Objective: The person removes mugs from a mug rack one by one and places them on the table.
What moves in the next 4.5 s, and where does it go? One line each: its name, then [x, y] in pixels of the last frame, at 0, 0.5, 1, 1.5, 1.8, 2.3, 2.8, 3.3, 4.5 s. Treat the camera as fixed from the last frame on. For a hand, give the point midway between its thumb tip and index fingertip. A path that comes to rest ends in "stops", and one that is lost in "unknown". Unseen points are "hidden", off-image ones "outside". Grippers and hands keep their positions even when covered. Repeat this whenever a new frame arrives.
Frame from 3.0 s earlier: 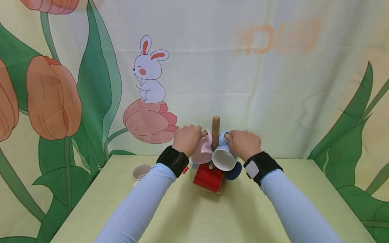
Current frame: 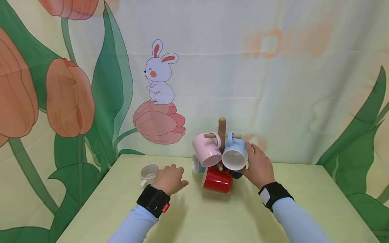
light blue mug with white interior: [235, 155] [232, 155] [232, 154] [235, 153] [238, 152] [246, 159] [249, 175] [249, 191] [228, 222]
left hand: [181, 173] [181, 176] [181, 177] [182, 178] [183, 179] [183, 181] [184, 184] [187, 189] [205, 197]
right hand: [231, 152] [227, 153] [226, 154] [226, 152] [229, 151] [235, 156] [239, 168] [239, 181] [221, 210]

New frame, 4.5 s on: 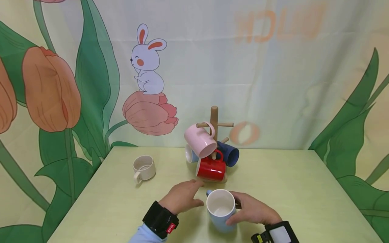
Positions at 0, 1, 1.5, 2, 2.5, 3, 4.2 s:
light blue mug with white interior: [221, 210] [217, 219] [215, 215] [202, 203] [184, 187] [176, 172] [163, 166]
left hand: [199, 187] [202, 202] [196, 202] [185, 194] [170, 183] [166, 173] [159, 167]
right hand: [214, 199] [212, 207] [214, 199] [225, 191] [228, 194] stops

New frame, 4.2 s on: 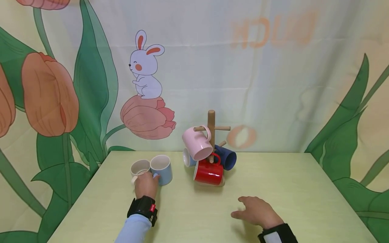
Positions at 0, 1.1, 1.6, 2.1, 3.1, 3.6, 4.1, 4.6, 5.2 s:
light blue mug with white interior: [161, 169] [153, 164] stops
left hand: [156, 171] [157, 169] [162, 158] [171, 151] [188, 134] [195, 131] stops
right hand: [226, 198] [227, 199] [227, 195] [229, 188] [224, 146] [218, 131] stops

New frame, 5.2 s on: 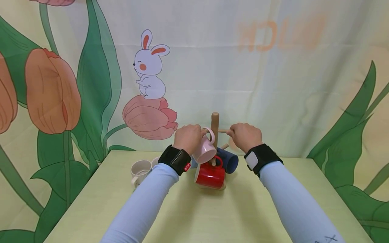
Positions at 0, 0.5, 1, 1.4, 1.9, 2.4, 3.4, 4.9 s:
pink mug: [205, 149] [210, 152] [213, 152] [217, 153] [220, 155] [210, 152] [210, 152] [214, 152]
left hand: [198, 132] [202, 137] [207, 140] [209, 140] [209, 138] [196, 129] [201, 121] [200, 126]
right hand: [221, 133] [222, 130] [223, 128] [223, 126] [223, 125] [227, 127] [209, 138] [212, 138]

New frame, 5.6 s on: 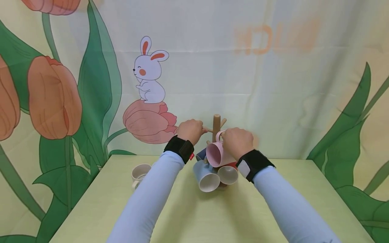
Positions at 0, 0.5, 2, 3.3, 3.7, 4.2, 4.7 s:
pink mug: [218, 154] [220, 153] [226, 149] [225, 148] [228, 147] stops
left hand: [199, 130] [198, 131] [199, 133] [195, 137] [192, 147] [189, 164] [188, 182]
right hand: [217, 139] [219, 137] [221, 130] [224, 127] [234, 132] [231, 145] [223, 146]

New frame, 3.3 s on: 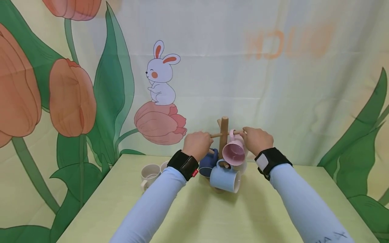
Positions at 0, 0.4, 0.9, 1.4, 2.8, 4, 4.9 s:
pink mug: [234, 151] [237, 150] [237, 150] [238, 150] [240, 145] [260, 190] [237, 215]
left hand: [204, 139] [201, 149] [197, 166] [196, 184] [192, 196] [193, 198] [206, 196]
right hand: [233, 131] [243, 135] [240, 149] [232, 150] [230, 145] [249, 177] [228, 200]

